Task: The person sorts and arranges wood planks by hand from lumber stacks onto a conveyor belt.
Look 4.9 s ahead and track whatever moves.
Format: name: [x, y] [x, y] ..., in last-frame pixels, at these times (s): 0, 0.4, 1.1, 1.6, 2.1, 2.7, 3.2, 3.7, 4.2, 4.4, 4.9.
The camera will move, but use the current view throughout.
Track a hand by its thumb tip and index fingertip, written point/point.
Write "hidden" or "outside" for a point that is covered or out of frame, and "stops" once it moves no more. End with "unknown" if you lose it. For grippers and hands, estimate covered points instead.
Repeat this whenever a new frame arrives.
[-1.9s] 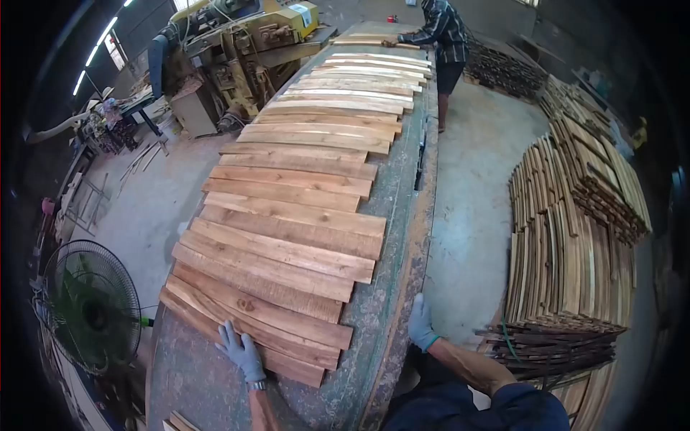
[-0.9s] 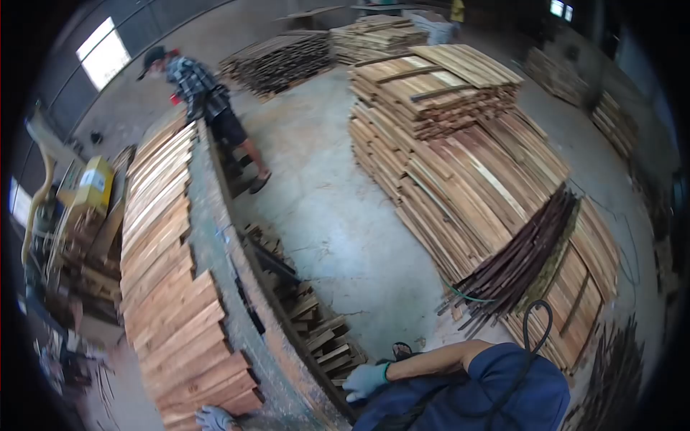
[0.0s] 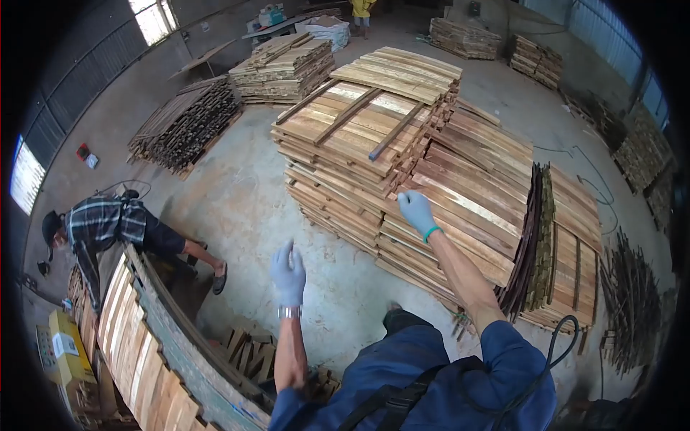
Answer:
pair of dark wooden spacer sticks: [345, 115] [345, 115] [375, 129] [402, 182] [424, 186] stops
dark wooden spacer stick: [396, 130] [396, 130] [400, 134] [421, 188] [444, 200] [442, 138] stops
bundle of light wood planks: [388, 82] [388, 82] [388, 82] [388, 82] [388, 82] [389, 116] [378, 114] [371, 124] [378, 123] [379, 118] [378, 115]
left hand: [295, 251]/[291, 241] [344, 132]/[336, 124] [378, 132]/[366, 132] [410, 195]/[392, 195] [406, 164]/[404, 174] [385, 122]/[392, 137] [384, 118]/[390, 128] [365, 108]/[370, 119] [375, 104]/[371, 114] [371, 94]/[368, 101] [360, 107]/[346, 106]
right hand: [398, 193]/[403, 201] [383, 137]/[401, 141] [385, 145]/[395, 146] [408, 213]/[422, 203] [441, 211]/[452, 208] [428, 124]/[444, 114] [415, 132]/[420, 124] [424, 90]/[432, 92] [438, 89]/[447, 95] [434, 91]/[439, 99] [418, 93]/[428, 93]

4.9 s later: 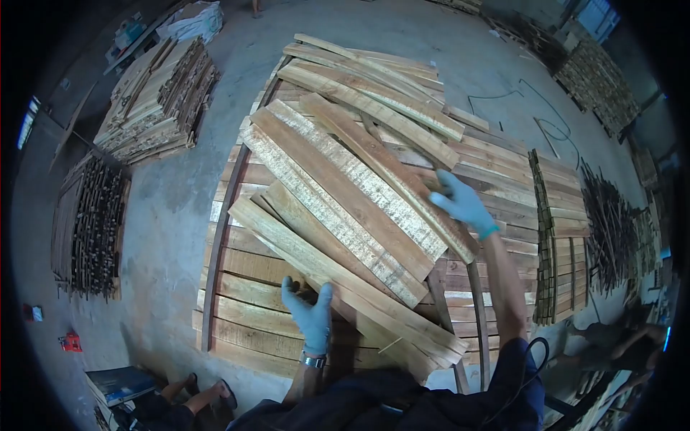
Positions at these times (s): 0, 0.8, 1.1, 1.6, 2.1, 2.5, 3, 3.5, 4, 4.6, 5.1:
bundle of light wood planks: [345, 237] [328, 250] [327, 264] [320, 262] [332, 288] [326, 307] [331, 304] [355, 359] outside outside outside
left hand: [328, 286]/[290, 277] [330, 291]/[306, 279] [320, 299]/[317, 285] [319, 299]/[321, 289] [312, 297]/[320, 284] [325, 308]/[324, 291] [320, 311]/[335, 290] [323, 359]/[353, 341] outside/[406, 413] outside outside
right hand: [432, 198]/[440, 173] [373, 222]/[400, 204] [376, 182]/[376, 180] [351, 263]/[358, 237] [346, 265]/[343, 261] [337, 325]/[332, 281] [347, 279]/[340, 268] [379, 344]/[371, 320] outside/[437, 394] outside outside

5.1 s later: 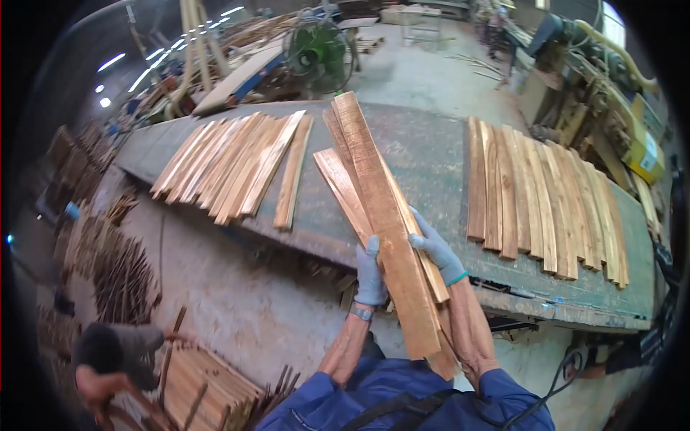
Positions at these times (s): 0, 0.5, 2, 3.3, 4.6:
bundle of light wood planks: [388, 226] [362, 178] [361, 194] [376, 191] [407, 182]
left hand: [374, 238]/[383, 231] [346, 167]/[349, 177] [329, 203]/[320, 185] [356, 198]/[352, 185] [314, 175]/[301, 161]
right hand: [409, 237]/[404, 206] [341, 180]/[379, 168] [420, 186]/[433, 169] [384, 229]/[400, 222] [339, 254]/[346, 237]

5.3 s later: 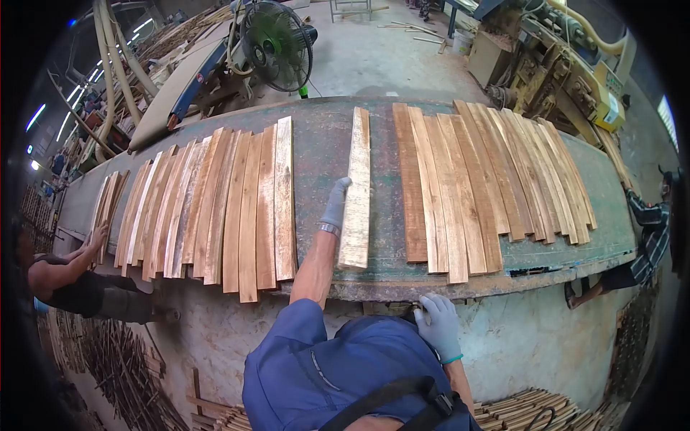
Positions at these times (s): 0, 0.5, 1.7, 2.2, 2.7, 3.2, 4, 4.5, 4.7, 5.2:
brown plank with a pale edge: [357, 189] [374, 186] [391, 182] stops
pale mottled wood plank: [285, 199] [285, 199] [320, 200] [333, 182] [373, 182] stops
reddish-brown wood plank: [265, 207] [265, 207] [265, 207] [266, 202] [324, 197] [328, 180] [355, 178] [355, 187] stops
set of five tan planks: [226, 207] [226, 207] [226, 207] [226, 207] [226, 207] [226, 207] [230, 212] [281, 191] [305, 190] [293, 187]
left hand: [349, 178]/[368, 183] [382, 193]/[366, 178] [312, 209]/[309, 197] [279, 230]/[254, 206] [317, 216]/[313, 203] [230, 240]/[215, 234] [196, 211]/[187, 205] [258, 198]/[244, 186] [281, 194]/[271, 178] [285, 214]/[286, 195]
right hand: [418, 313]/[424, 300] [412, 308]/[417, 296] [385, 304]/[386, 290] [344, 244]/[344, 220] [361, 234]/[374, 217] [312, 267]/[310, 238] [342, 214]/[347, 196] [277, 254]/[285, 231] [318, 246]/[330, 224] [285, 272]/[291, 238]

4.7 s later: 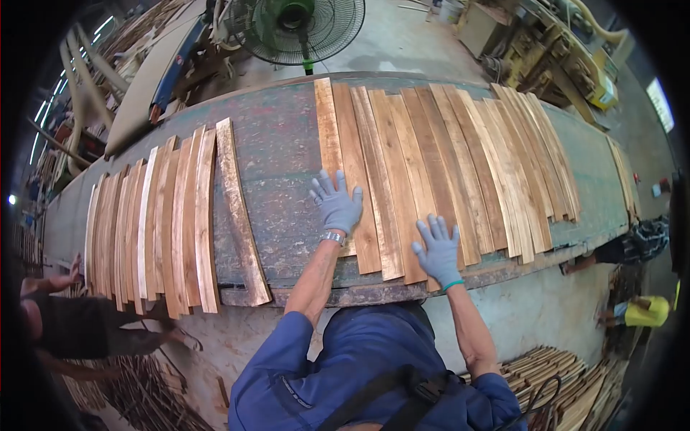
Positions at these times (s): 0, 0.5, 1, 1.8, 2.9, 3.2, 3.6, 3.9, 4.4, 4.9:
set of five tan planks: [374, 181] [363, 180] [356, 185] [345, 181] [345, 171] [359, 170] [379, 178] [383, 175] [379, 193] [357, 196]
rough mottled wood plank: [237, 210] [237, 210] [237, 210] [237, 210] [265, 184] [292, 181] [320, 180] [324, 173] [327, 200] [318, 206]
left hand: [357, 190]/[338, 171] [377, 216]/[370, 192] [354, 212]/[342, 188] [323, 212]/[312, 190] [259, 184]/[258, 177] [299, 168]/[286, 152] [322, 174]/[310, 153] [321, 164]/[318, 141] [332, 182]/[335, 161] [330, 196]/[333, 172]
right hand: [413, 246]/[423, 222] [380, 281]/[387, 243] [378, 275]/[390, 238] [346, 255]/[361, 238] [348, 244]/[361, 221] [402, 272]/[423, 251] [488, 285]/[480, 276] [489, 288]/[479, 280] [386, 329]/[385, 322] [276, 315]/[296, 328]

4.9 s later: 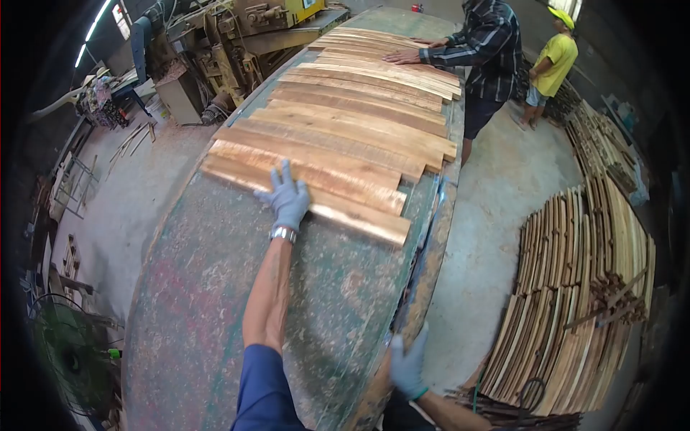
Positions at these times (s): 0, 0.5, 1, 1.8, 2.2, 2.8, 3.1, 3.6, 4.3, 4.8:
left hand: [302, 182]/[285, 160] [284, 349]/[265, 318] unknown
right hand: [396, 339]/[427, 324] [353, 362]/[386, 348] outside unknown

